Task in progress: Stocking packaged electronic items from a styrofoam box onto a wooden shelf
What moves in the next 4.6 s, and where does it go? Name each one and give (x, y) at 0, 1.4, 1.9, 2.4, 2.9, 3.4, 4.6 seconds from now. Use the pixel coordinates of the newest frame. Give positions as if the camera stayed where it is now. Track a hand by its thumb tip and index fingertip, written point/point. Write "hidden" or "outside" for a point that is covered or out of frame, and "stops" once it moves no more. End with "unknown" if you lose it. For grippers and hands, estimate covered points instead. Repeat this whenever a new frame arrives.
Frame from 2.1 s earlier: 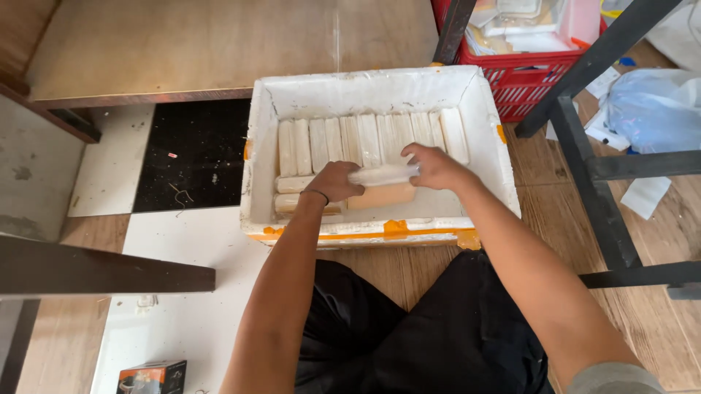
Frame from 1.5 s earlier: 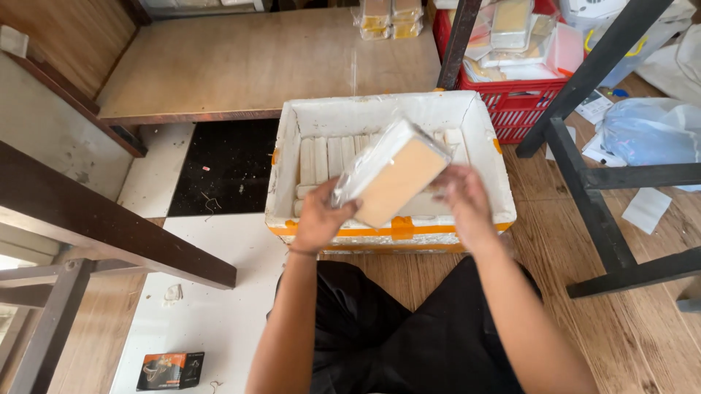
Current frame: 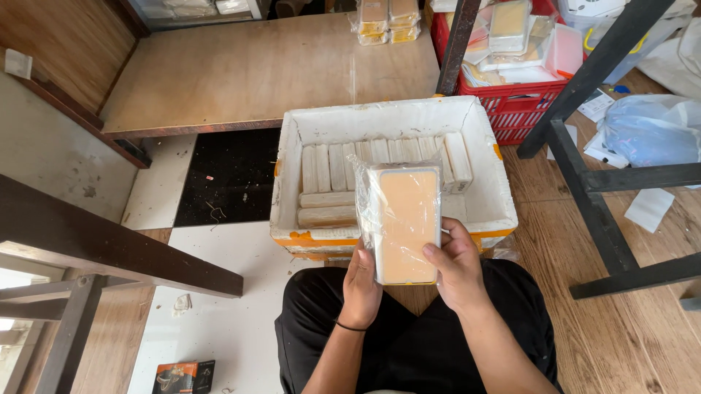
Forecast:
plastic-wrapped tan pack with white label: (405, 224) (357, 235) (356, 238) (357, 244) (368, 248) (371, 249) (388, 204)
left hand: (362, 250)/(374, 229) (373, 255)/(361, 221) (365, 264)/(360, 231) (350, 267)/(359, 239) (358, 279)/(365, 242) (359, 265)/(355, 227) (389, 255)/(355, 207)
right hand: (428, 251)/(429, 222) (395, 262)/(398, 238) (409, 251)/(405, 244) (408, 258)/(401, 250) (411, 275)/(408, 254) (414, 278)/(416, 251) (424, 247)/(430, 229)

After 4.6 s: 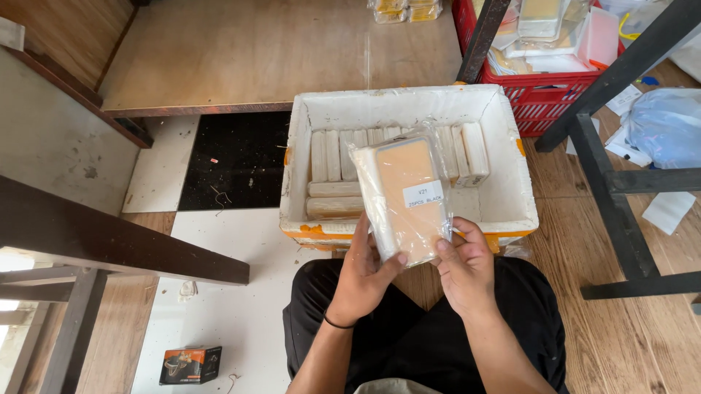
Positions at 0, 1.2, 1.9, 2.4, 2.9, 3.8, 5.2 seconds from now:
plastic-wrapped tan pack with white label: (405, 199) (366, 35) (355, 23) (358, 12) (357, 15) outside hidden
left hand: (407, 257)/(371, 202) (366, 53)/(353, 52) (346, 48)/(340, 33) (343, 27)/(341, 22) (346, 32)/(346, 23) (363, 32)/(359, 16) (340, 197)/(338, 182)
right hand: (442, 245)/(449, 225) (384, 61)/(385, 42) (372, 35)/(371, 31) (372, 35)/(371, 25) (367, 40)/(365, 28) (373, 39)/(368, 32) (424, 200)/(421, 185)

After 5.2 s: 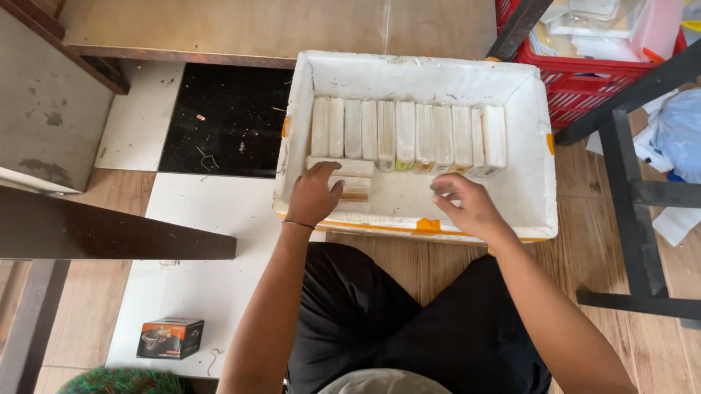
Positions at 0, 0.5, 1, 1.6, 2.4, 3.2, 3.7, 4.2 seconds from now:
plastic-wrapped tan pack with yellow end: (350, 197) (344, 210) (344, 214) (342, 212) (347, 203) (423, 214) (434, 257) (426, 269)
left hand: (340, 185)/(340, 167) (325, 213)/(332, 197) (329, 218)/(332, 211) (329, 219)/(330, 215) (335, 216)/(336, 206) (382, 207)/(379, 149) (405, 281)/(391, 248) (389, 290)/(373, 257)
right hand: (435, 200)/(434, 183) (365, 215)/(359, 199) (352, 223)/(346, 207) (355, 216)/(348, 203) (364, 210)/(358, 196) (470, 188)/(488, 156) (501, 230)/(510, 208) (508, 228)/(507, 208)

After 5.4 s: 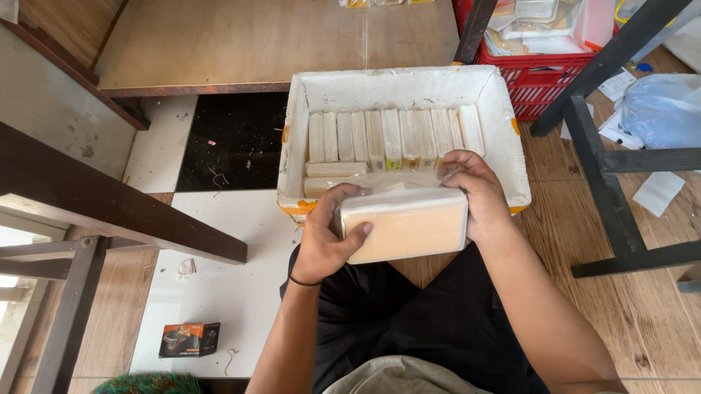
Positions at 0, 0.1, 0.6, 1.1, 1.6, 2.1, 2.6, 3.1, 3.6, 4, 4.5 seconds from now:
plastic-wrapped tan pack with yellow end: (403, 223) (406, 224) (390, 222) (394, 216) (397, 216) (393, 202) (419, 198) (417, 199) (413, 196) (394, 177) (393, 162)
left hand: (373, 230)/(360, 190) (375, 231)/(358, 187) (350, 219)/(327, 182) (358, 226)/(341, 193) (365, 231)/(350, 198) (355, 215)/(355, 202) (400, 236)/(400, 224) (403, 242)/(389, 196) (402, 238)/(399, 204) (390, 221)/(382, 191) (392, 205)/(376, 171)
right hand: (445, 180)/(450, 158) (448, 184)/(452, 158) (454, 197)/(438, 170) (438, 192)/(454, 160) (438, 170)/(444, 158) (470, 165)/(442, 137) (470, 141)/(453, 131) (458, 131)/(438, 133) (450, 130)/(433, 132) (433, 165)/(434, 155) (424, 182)/(429, 173)

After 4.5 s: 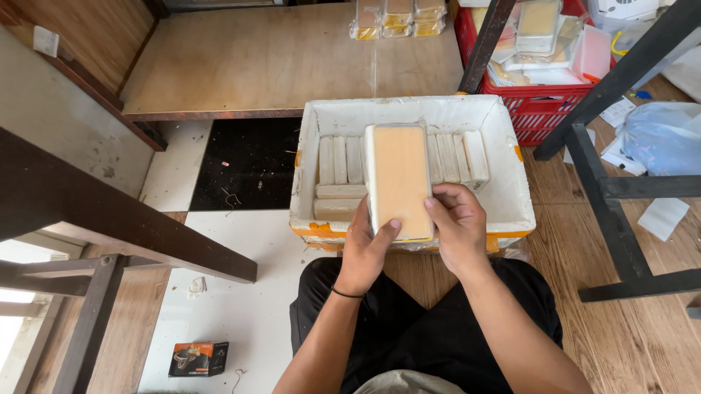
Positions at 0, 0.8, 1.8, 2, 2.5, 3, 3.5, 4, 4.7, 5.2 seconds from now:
plastic-wrapped tan pack with yellow end: (399, 183) (391, 86) outside outside outside (363, 4) (359, 5) outside outside outside
left hand: (397, 223)/(383, 191) (389, 133)/(369, 122) (362, 19)/(348, 24) (360, 11)/(349, 12) (349, 16)/(342, 16) (347, 30)/(346, 9) (353, 34)/(352, 13) (351, 35)/(353, 18) (356, 31)/(356, 14) (370, 61)/(367, 51)
right hand: (428, 202)/(434, 193) (416, 114)/(423, 109) (377, 23)/(379, 14) (379, 23)/(377, 13) (375, 28)/(375, 20) (367, 39)/(362, 27) (365, 44)/(358, 32) (362, 45)/(362, 32) (363, 32)/(362, 25) (392, 73)/(391, 61)

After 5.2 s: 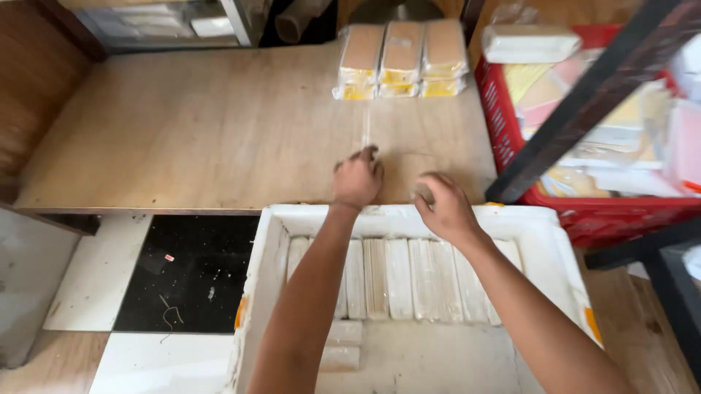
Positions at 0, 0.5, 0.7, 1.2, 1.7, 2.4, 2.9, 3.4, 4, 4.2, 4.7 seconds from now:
plastic-wrapped tan and white pack: (341, 358) (341, 358) (341, 358) (341, 358) (341, 358) (342, 358) (339, 350) (338, 347) (358, 356) (377, 364) outside
left hand: (380, 167)/(376, 152) (342, 332)/(336, 302) (332, 389)/(325, 354) (323, 393)/(320, 369) (327, 385)/(326, 365) (314, 345)/(314, 340) (314, 340)/(315, 338) (312, 340)/(315, 340) (329, 376)/(330, 340) (344, 392)/(346, 349) outside
right hand: (415, 198)/(414, 182) (484, 382)/(482, 352) outside/(488, 393) outside/(479, 393) outside/(478, 391) (371, 386)/(364, 361) (367, 366)/(351, 346) (364, 367)/(350, 346) (392, 371)/(384, 349) (415, 376)/(409, 349) outside

